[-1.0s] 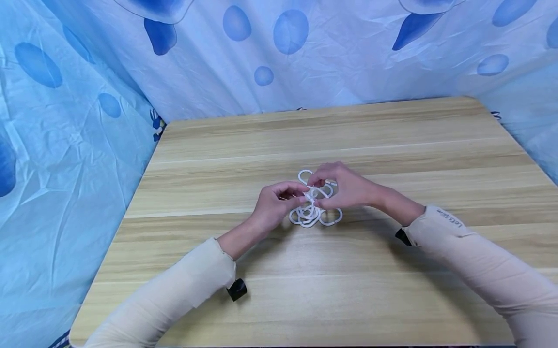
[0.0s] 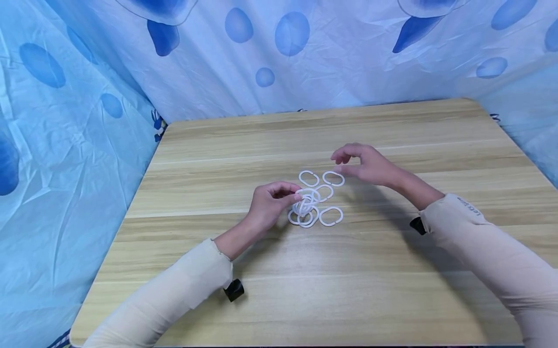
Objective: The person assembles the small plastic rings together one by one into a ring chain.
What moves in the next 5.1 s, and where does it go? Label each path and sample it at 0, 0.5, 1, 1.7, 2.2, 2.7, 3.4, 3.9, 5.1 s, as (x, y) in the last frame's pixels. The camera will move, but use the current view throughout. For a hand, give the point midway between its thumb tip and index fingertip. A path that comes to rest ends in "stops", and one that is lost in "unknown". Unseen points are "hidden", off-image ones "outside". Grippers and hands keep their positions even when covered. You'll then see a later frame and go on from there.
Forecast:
white plastic ring: (333, 179) (333, 179) (333, 179) (334, 177) (339, 177) (334, 174) (327, 175) (313, 181) (316, 195)
right hand: (330, 165) (331, 169) (327, 177) (327, 179) (330, 180) (325, 174) (318, 176) (306, 186) (308, 197)

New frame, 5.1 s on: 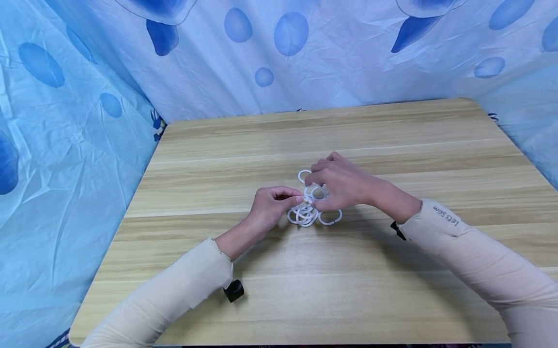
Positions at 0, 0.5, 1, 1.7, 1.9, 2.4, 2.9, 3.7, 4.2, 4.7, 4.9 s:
white plastic ring: (315, 193) (313, 195) (309, 197) (305, 192) (304, 195) (302, 191) (301, 187) stops
right hand: (307, 196) (304, 201) (304, 205) (301, 197) (299, 199) (312, 176) (326, 196) (320, 224) (323, 224) stops

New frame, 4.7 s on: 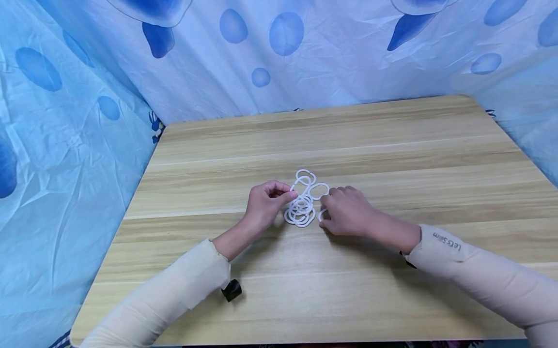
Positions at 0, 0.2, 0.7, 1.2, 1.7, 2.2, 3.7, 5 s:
white plastic ring: (323, 216) (325, 216) (326, 206) (322, 182) (310, 177) (302, 181) (300, 192) (294, 184)
right hand: (321, 220) (321, 219) (319, 211) (314, 182) (302, 177) (296, 181) (292, 195) (310, 189)

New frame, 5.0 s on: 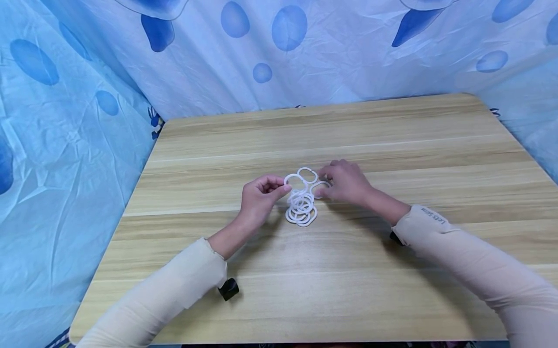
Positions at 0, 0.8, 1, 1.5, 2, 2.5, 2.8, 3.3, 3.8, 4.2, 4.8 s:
white plastic ring: (320, 189) (319, 189) (320, 189) (321, 166) (313, 166) (311, 169) (308, 173) (306, 172) (301, 176) stops
right hand: (312, 187) (312, 191) (313, 190) (315, 167) (309, 166) (305, 170) (302, 173) (302, 172) (297, 174) (297, 173) (311, 158)

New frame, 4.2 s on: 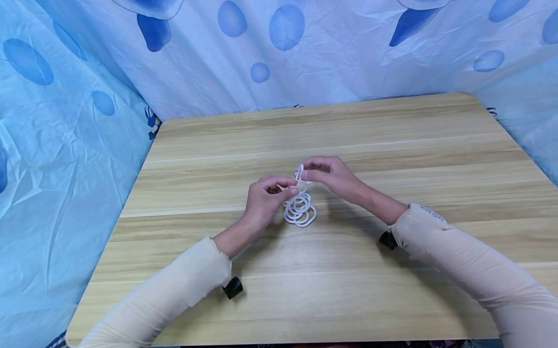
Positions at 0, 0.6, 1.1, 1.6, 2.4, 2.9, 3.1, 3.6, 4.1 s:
white plastic ring: (304, 176) (304, 176) (304, 176) (304, 176) (312, 173) (309, 170) (309, 166) (302, 157) (291, 169)
left hand: (292, 186) (284, 181) (279, 180) (279, 179) (279, 179) (280, 180) (281, 181) (283, 182) (286, 183)
right hand: (295, 173) (309, 158) (309, 163) (300, 175) (304, 175) (302, 171) (304, 166) (298, 153) (287, 167)

